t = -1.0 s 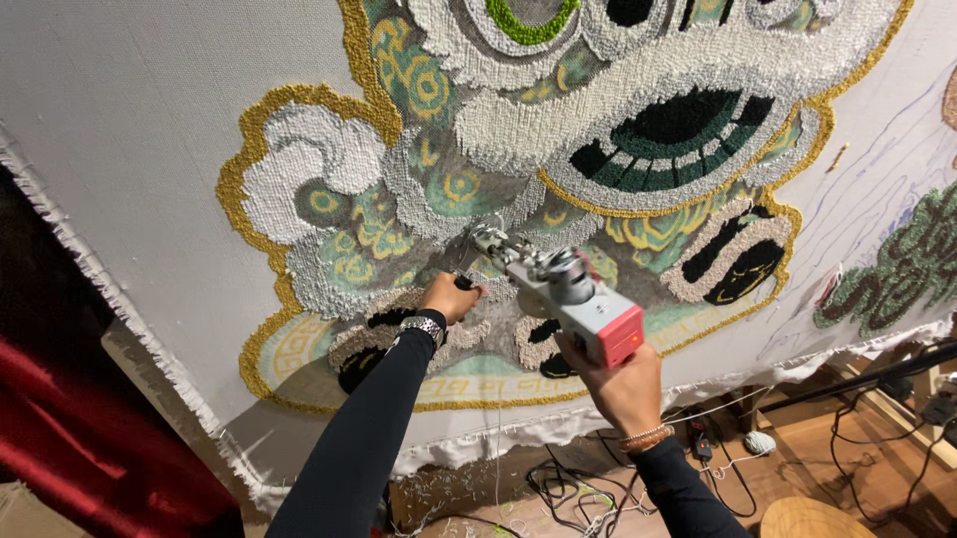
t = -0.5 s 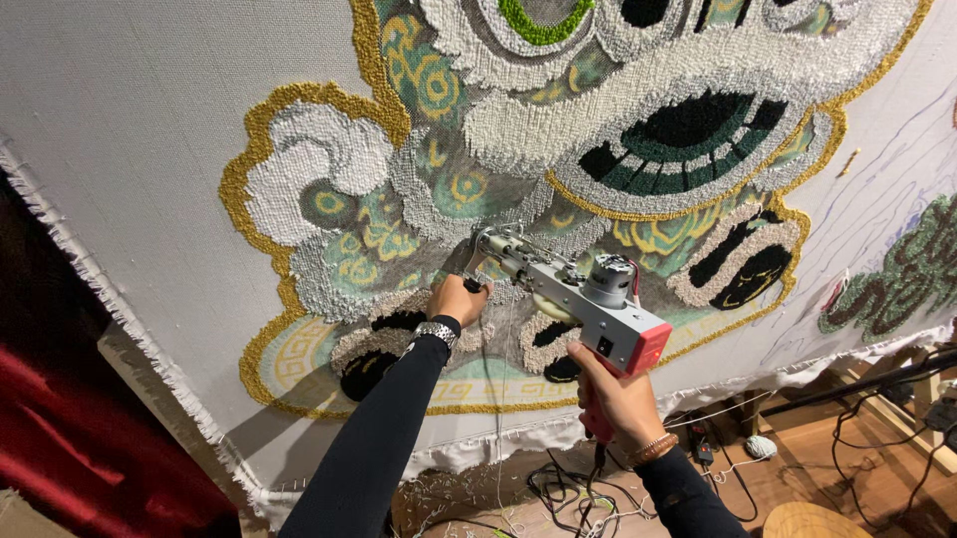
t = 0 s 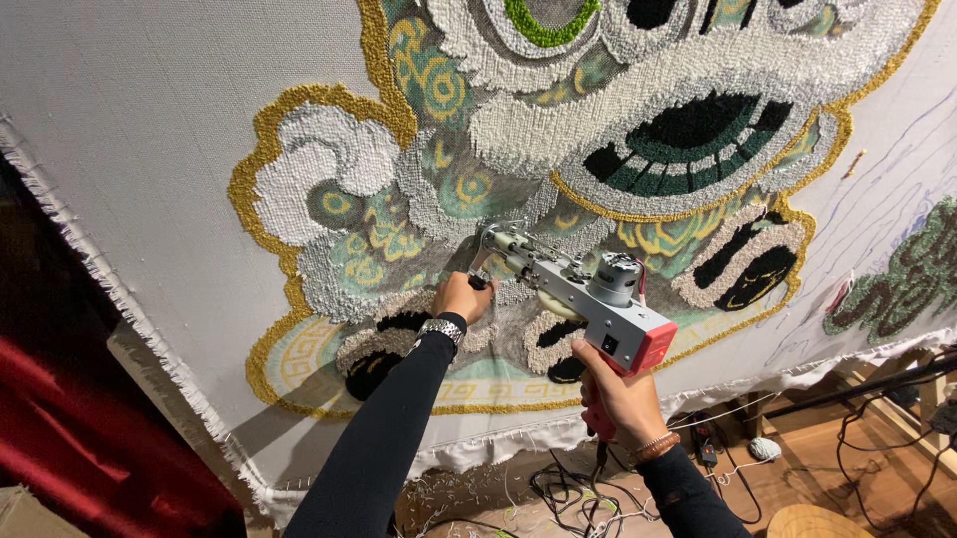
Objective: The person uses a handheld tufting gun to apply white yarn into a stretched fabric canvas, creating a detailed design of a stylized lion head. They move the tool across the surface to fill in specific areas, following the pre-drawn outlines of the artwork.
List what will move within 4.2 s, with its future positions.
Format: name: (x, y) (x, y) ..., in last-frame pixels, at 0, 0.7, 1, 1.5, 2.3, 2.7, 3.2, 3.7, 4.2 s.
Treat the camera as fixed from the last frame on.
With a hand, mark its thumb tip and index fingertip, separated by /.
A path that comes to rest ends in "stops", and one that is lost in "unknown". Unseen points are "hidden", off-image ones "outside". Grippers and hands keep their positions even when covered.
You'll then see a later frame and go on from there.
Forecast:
grey and red tufting gun: (594, 309) (602, 308) (635, 309) (670, 318) (673, 332) (676, 337) (675, 339) (661, 323) (649, 314)
left hand: (497, 283)/(473, 292) (505, 281)/(490, 296) (549, 301)/(541, 290) (561, 305)/(564, 311) (483, 266)/(480, 270) (564, 330)/(544, 313) (572, 327)/(580, 331) (564, 323)/(561, 330) (561, 312)/(556, 319)
right hand: (579, 347)/(584, 365) (588, 346)/(594, 360) (641, 352)/(639, 366) (688, 366)/(659, 362) (690, 381)/(667, 382) (697, 387)/(666, 386) (697, 388)/(669, 387) (680, 369)/(657, 375) (662, 358)/(650, 370)

